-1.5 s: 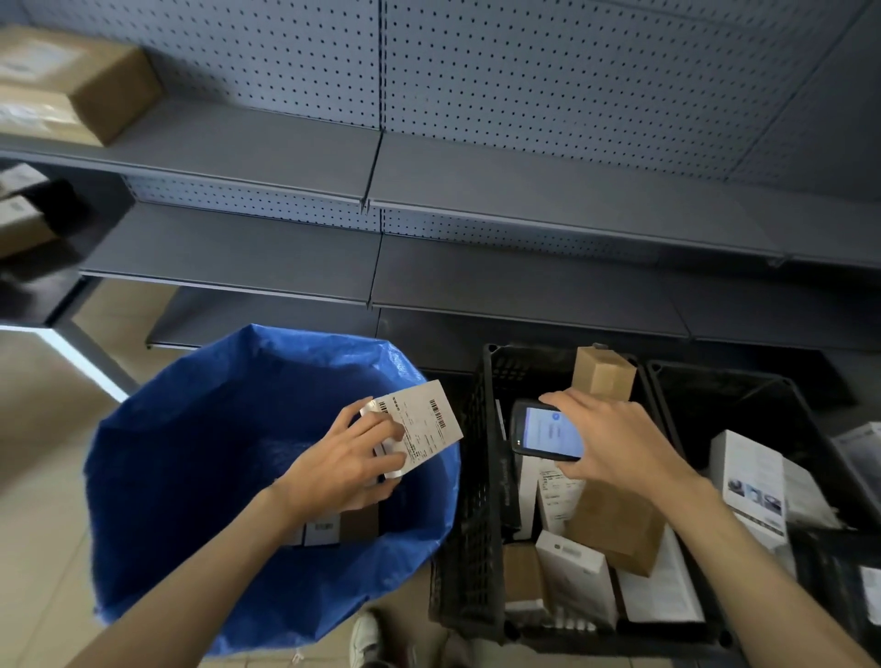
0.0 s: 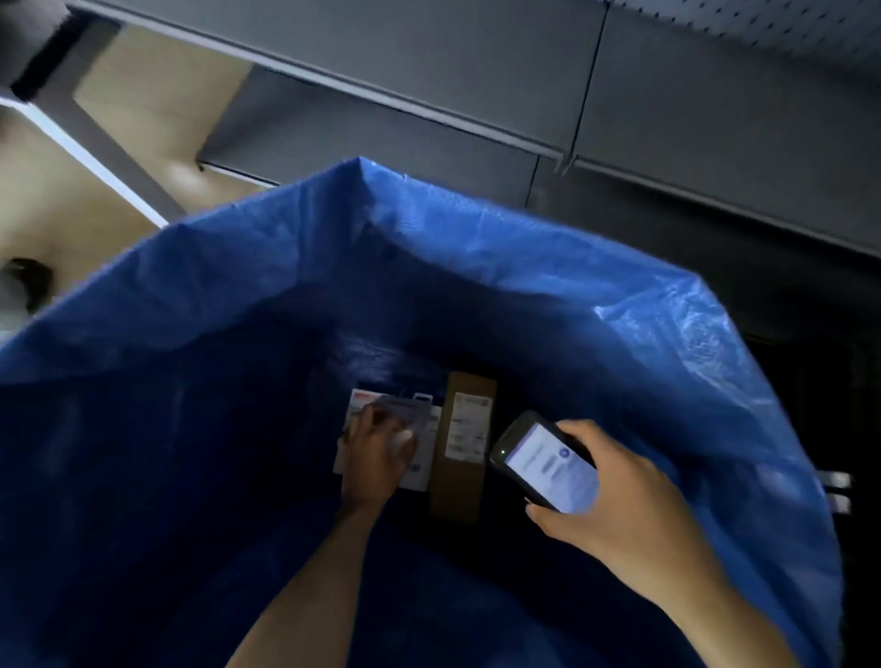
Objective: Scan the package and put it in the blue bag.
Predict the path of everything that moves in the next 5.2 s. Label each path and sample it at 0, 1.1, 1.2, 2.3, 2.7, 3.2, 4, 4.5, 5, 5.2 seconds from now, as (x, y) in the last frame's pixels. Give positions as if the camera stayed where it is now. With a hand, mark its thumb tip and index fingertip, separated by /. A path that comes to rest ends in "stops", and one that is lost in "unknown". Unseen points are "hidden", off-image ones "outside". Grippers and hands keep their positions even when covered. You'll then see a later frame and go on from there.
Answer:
black handheld scanner: (546, 466) (586, 522) (606, 537) outside outside outside outside outside outside outside
left hand: (408, 442)/(402, 429) (426, 481)/(436, 456) (428, 489)/(442, 459) outside outside outside outside outside outside outside
right hand: (527, 519)/(551, 441) (560, 592)/(602, 464) (573, 601)/(616, 466) outside outside outside outside outside outside outside

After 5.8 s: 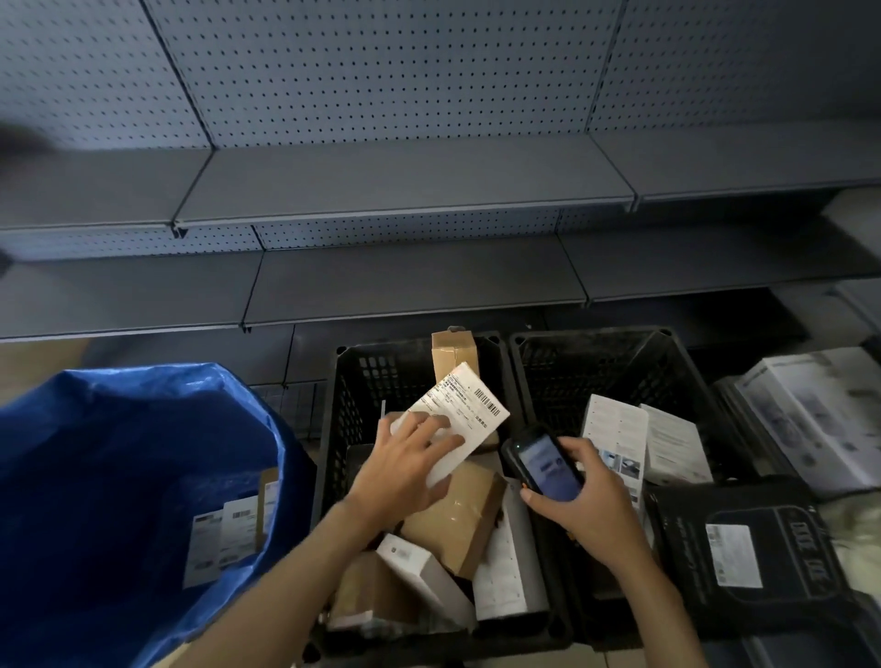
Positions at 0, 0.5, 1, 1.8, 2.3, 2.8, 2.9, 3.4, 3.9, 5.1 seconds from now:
black handheld scanner: (545, 467) (493, 407) (481, 402) (267, 431) (186, 472) (206, 482) (205, 484) (206, 491) (176, 482) (473, 483)
small white labeled box: (452, 419) (365, 393) (351, 403) (144, 428) (132, 510) (187, 528) (192, 529) (200, 534) stops
left hand: (449, 485)/(459, 442) (340, 452)/(370, 415) (328, 451)/(357, 418) (132, 485)/(138, 446) (148, 540)/(135, 521) (202, 548)/(193, 536) (206, 545)/(198, 536) (211, 551)/(209, 539) (184, 530)/(189, 523) (389, 493)/(404, 464)
right hand: (521, 501)/(547, 451) (497, 442)/(491, 376) (493, 435)/(475, 370) (261, 465)/(270, 403) (168, 504)/(199, 460) (191, 509)/(215, 470) (192, 508)/(215, 471) (191, 520)/(210, 476) (163, 516)/(187, 463) (446, 514)/(490, 470)

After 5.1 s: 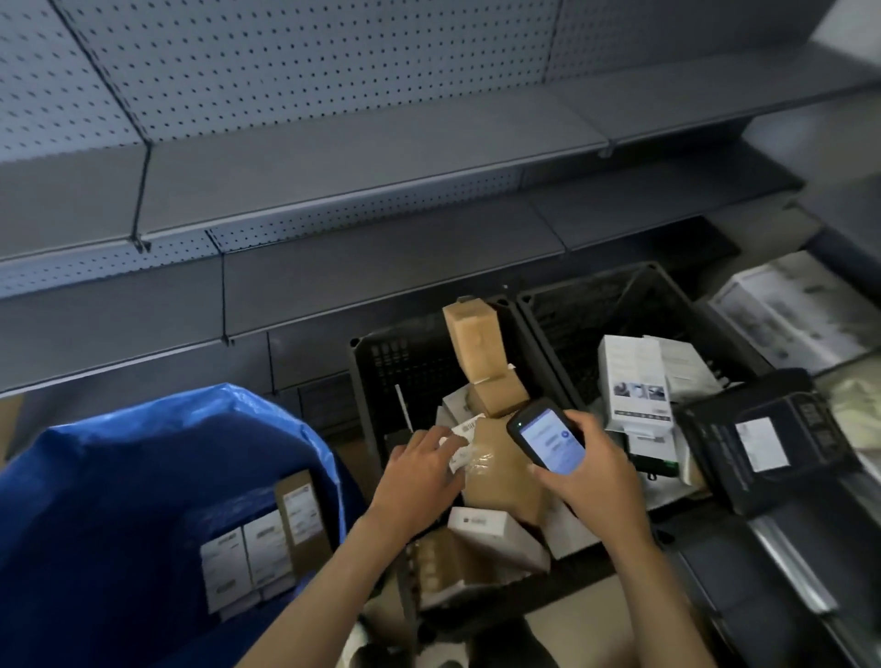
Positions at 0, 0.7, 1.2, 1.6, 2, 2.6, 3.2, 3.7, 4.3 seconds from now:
black handheld scanner: (548, 438) (638, 422) (630, 433) (597, 426) (568, 426) (529, 444) (481, 465) (487, 472) (417, 468)
brown cardboard box with label: (504, 471) (506, 478) (507, 471) (502, 472) (487, 492) (448, 484) (368, 460) (360, 447) (255, 490)
left hand: (461, 467)/(466, 437) (551, 430)/(532, 425) (546, 425)/(527, 416) (524, 456)/(515, 416) (499, 511)/(482, 463) (465, 518)/(443, 489) (374, 527)/(368, 492) (359, 519)/(359, 487) (285, 547)/(256, 535)
right hand: (530, 472)/(560, 422) (622, 452)/(644, 404) (616, 464)/(634, 416) (583, 456)/(601, 411) (558, 459)/(575, 411) (525, 480)/(534, 424) (481, 503)/(484, 455) (483, 515)/(492, 470) (409, 513)/(413, 459)

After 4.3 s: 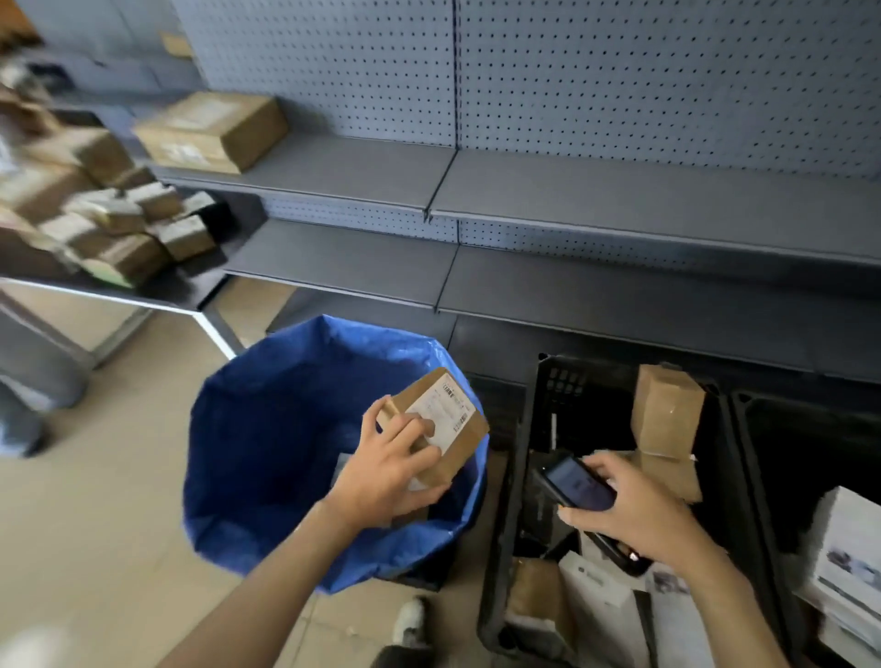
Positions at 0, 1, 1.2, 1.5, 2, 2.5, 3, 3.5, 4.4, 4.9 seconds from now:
black handheld scanner: (578, 486) (413, 426) (412, 430) (420, 433) (415, 433) (421, 437) (514, 471) (687, 530) (791, 567) (777, 564)
brown cardboard box with label: (436, 426) (376, 452) (392, 460) (408, 468) (419, 482) stops
white box with barcode label: (607, 519) (607, 519) (607, 519) (607, 519) (607, 519) (607, 519) (607, 519) (607, 519) (618, 534) (629, 535)
left hand: (443, 480)/(428, 458) (390, 470)/(380, 460) (408, 480)/(397, 464) (427, 481)/(413, 470) (418, 510)/(418, 490) (394, 476)/(400, 454) (433, 445)/(441, 422) (551, 473)/(557, 451) (608, 508)/(600, 486) (601, 517)/(628, 473)
right hand: (557, 518)/(575, 477) (392, 436)/(429, 407) (393, 438)/(429, 410) (403, 446)/(426, 419) (398, 451)/(423, 416) (397, 456)/(433, 415) (490, 491)/(528, 451) (654, 546)/(698, 506) (768, 591)/(795, 538) (752, 588)/(775, 537)

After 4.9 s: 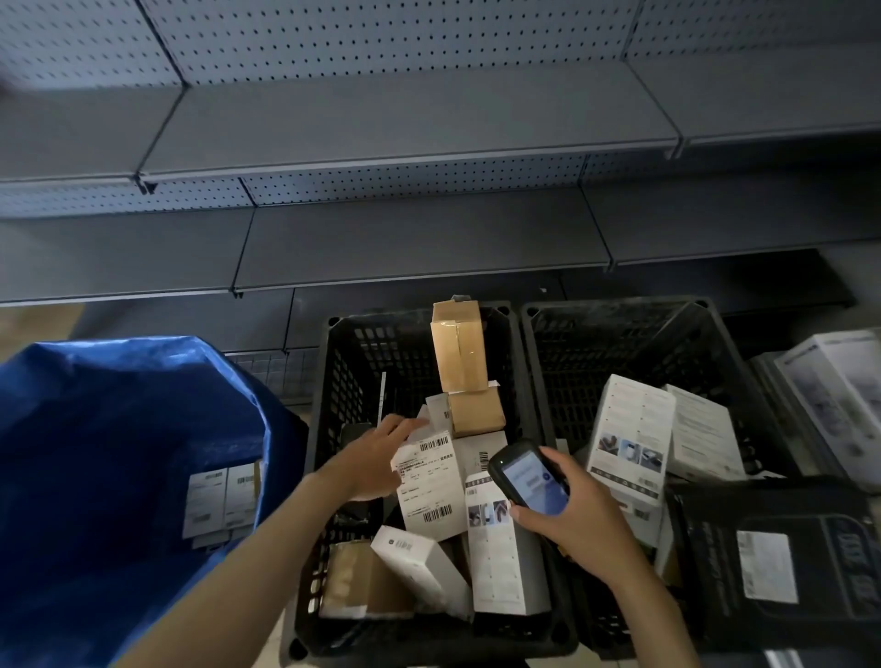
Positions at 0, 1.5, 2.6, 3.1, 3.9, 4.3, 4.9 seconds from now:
black handheld scanner: (530, 481) (447, 487) (309, 489) (156, 508) (152, 465) (162, 462) (172, 469)
white box with barcode label: (431, 485) (350, 432) (189, 438) (81, 504) (177, 487) (223, 481) (231, 482)
left hand: (404, 476)/(426, 422) (300, 464)/(330, 414) (140, 499)/(142, 429) (49, 567)/(16, 513) (185, 505)/(155, 499) (233, 500)/(208, 497) (230, 516)/(230, 505)
right hand: (508, 513)/(531, 453) (443, 531)/(444, 439) (292, 548)/(314, 438) (142, 558)/(163, 471) (130, 499)/(160, 441) (153, 491)/(166, 435) (161, 506)/(172, 437)

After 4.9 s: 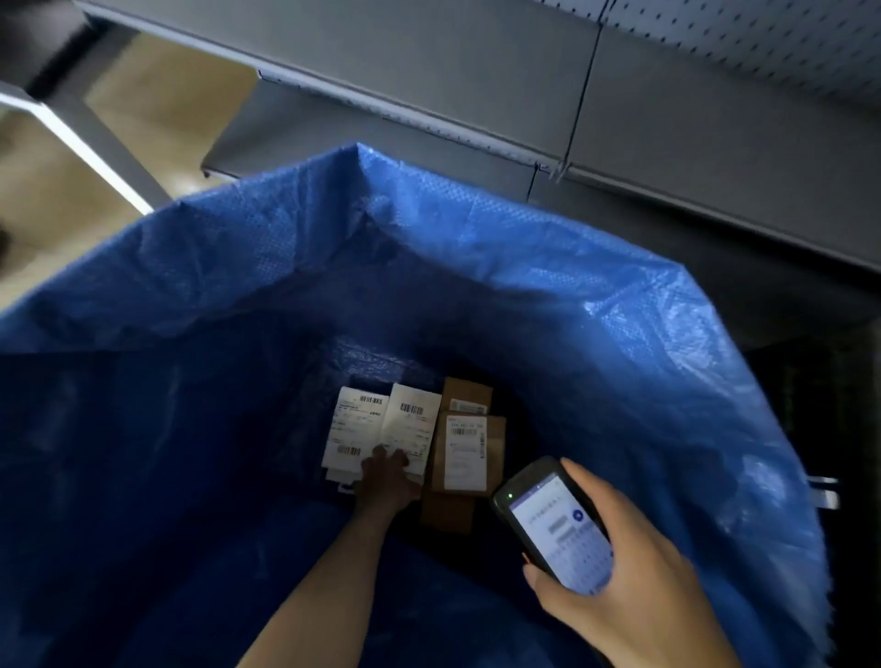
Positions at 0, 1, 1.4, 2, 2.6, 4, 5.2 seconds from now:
black handheld scanner: (556, 529) outside outside outside outside outside outside
white box with red logo: outside outside outside outside outside outside (428, 528)
left hand: (415, 486)/(409, 464) (851, 659)/(850, 604) outside outside outside outside outside
right hand: (521, 592)/(553, 455) outside outside outside outside outside outside

